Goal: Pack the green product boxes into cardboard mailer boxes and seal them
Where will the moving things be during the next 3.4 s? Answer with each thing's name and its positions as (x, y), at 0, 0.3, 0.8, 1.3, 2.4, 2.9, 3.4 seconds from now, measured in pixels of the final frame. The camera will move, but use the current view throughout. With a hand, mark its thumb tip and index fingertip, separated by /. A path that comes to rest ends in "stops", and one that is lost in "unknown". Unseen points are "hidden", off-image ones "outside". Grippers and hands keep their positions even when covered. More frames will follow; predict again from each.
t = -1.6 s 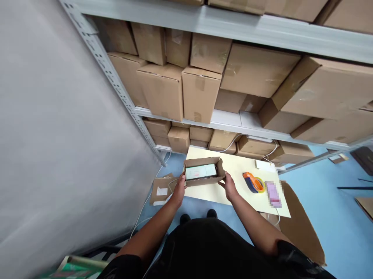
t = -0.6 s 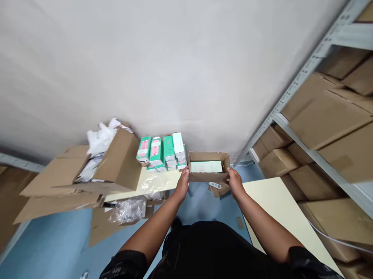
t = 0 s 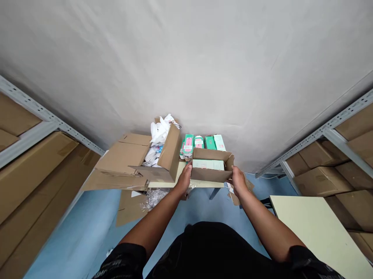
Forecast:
small cardboard mailer box: (211, 166) (203, 164) (197, 162) (196, 159) (196, 161) stops
crumpled white packing paper: hidden hidden hidden hidden (155, 133) (152, 130) (185, 145)
left hand: (190, 164)/(193, 161) (181, 163)/(184, 160) (175, 161)/(180, 158) (172, 159)/(177, 157) (154, 137)/(153, 136) (149, 136)/(151, 135) (181, 147)/(185, 142)
right hand: (232, 166)/(229, 168) (225, 166)/(220, 166) (216, 161)/(215, 165) (218, 156)/(215, 160) (219, 158)/(215, 163) stops

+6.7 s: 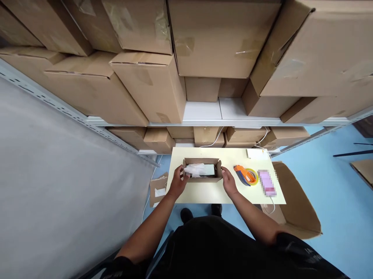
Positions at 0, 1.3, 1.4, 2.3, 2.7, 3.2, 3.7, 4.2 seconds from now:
left hand: (188, 174)/(183, 165) (193, 176)/(191, 175) (193, 174)/(191, 171) (195, 173)/(190, 161) (194, 174)/(193, 165) (194, 176)/(195, 168) (191, 176)/(193, 167) (194, 179)/(192, 168)
right hand: (223, 171)/(220, 167) (213, 176)/(211, 172) (213, 174)/(212, 172) (213, 174)/(216, 161) (212, 174)/(211, 164) (209, 177)/(209, 168) (240, 178)/(243, 174) (244, 177)/(245, 170)

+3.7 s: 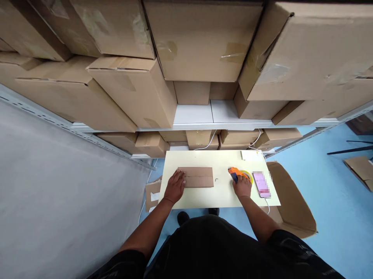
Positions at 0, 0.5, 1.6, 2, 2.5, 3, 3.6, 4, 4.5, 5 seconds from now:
orange and blue tape dispenser: (240, 176) (242, 175) (193, 180) (192, 180) (192, 179) (194, 180) (193, 179) (193, 179) (193, 179) (205, 178)
left hand: (184, 181)/(186, 172) (187, 185)/(186, 173) (181, 183)/(183, 172) (183, 171)/(185, 174) (175, 172)/(178, 174) (167, 175)/(171, 175) (178, 176)/(180, 178) (172, 183)/(174, 168) (187, 189)/(184, 168) (187, 188)/(184, 168)
right hand: (235, 181)/(238, 177) (239, 180)/(240, 173) (202, 181)/(195, 174) (201, 179)/(193, 174) (192, 178)/(193, 175) (193, 179)/(197, 177) (191, 179)/(196, 176) (189, 180)/(196, 176) (190, 180)/(196, 176) (202, 178)/(206, 176)

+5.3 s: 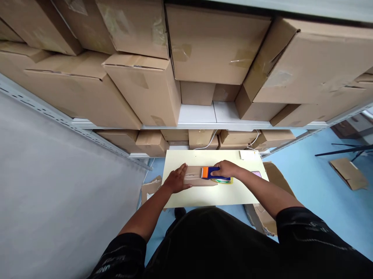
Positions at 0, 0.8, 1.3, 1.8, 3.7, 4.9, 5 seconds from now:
orange and blue tape dispenser: (216, 174) (236, 174) (242, 174) (233, 176) stops
left hand: (190, 186)/(188, 166) (190, 186)/(187, 165) (190, 185)/(187, 165) (190, 186)/(187, 165) (190, 190)/(183, 176) (188, 185)/(185, 178) (185, 184)/(182, 179)
right hand: (211, 175)/(214, 174) (233, 176)/(233, 174) (238, 176)/(238, 174) (229, 176)/(230, 175) (218, 191)/(215, 178) (224, 179)/(226, 175) (227, 179)/(231, 174)

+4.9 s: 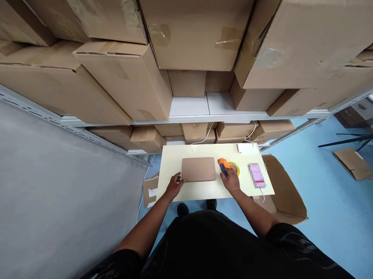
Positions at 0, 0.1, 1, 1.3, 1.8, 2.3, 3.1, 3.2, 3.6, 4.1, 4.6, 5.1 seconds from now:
orange and blue tape dispenser: (228, 167) (228, 167) (227, 180) (228, 180) (220, 189) (220, 200) (212, 200) (212, 199) (212, 200) (215, 189) (217, 179) (218, 185)
left hand: (184, 179)/(181, 173) (180, 179)/(177, 174) (225, 167)/(226, 167) (223, 166)/(225, 169) (221, 172)/(220, 172) (221, 168)/(220, 165) (211, 165)/(214, 164) (212, 162)/(215, 162) (183, 175)/(197, 170) (177, 183)/(192, 173) (198, 190)/(199, 170) (205, 184)/(202, 166)
right hand: (221, 172)/(223, 169) (224, 173)/(228, 168) (231, 187)/(229, 183) (231, 183)/(231, 186) (227, 184)/(222, 189) (227, 193)/(221, 199) (218, 192)/(210, 196) stops

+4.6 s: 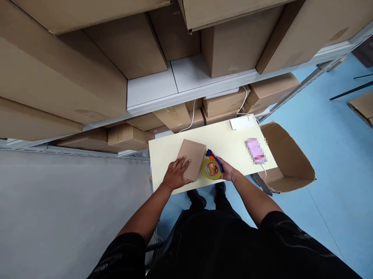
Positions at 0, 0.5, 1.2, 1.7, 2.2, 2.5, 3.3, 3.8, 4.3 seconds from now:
small cardboard mailer box: (190, 160) (191, 157) (192, 150) (192, 155) (191, 152) (192, 151) (193, 157) (191, 155) (192, 153)
orange and blue tape dispenser: (212, 165) (214, 171) (210, 180) (217, 174) (218, 160) (221, 172) (216, 177) (214, 161) (214, 183)
left hand: (191, 182)/(189, 161) (198, 174)/(192, 156) (206, 163)/(192, 150) (187, 173)/(195, 161) (198, 165)/(195, 151) (200, 162)/(195, 149) (184, 179)/(194, 162) (191, 176)/(193, 157) (199, 171)/(194, 154)
right hand: (217, 156)/(210, 165) (218, 162)/(211, 170) (215, 171)/(210, 178) (220, 164)/(214, 171) (221, 151)/(215, 159) (223, 162)/(218, 170) (219, 167)/(213, 173) (217, 152)/(211, 160) (218, 173)/(212, 182)

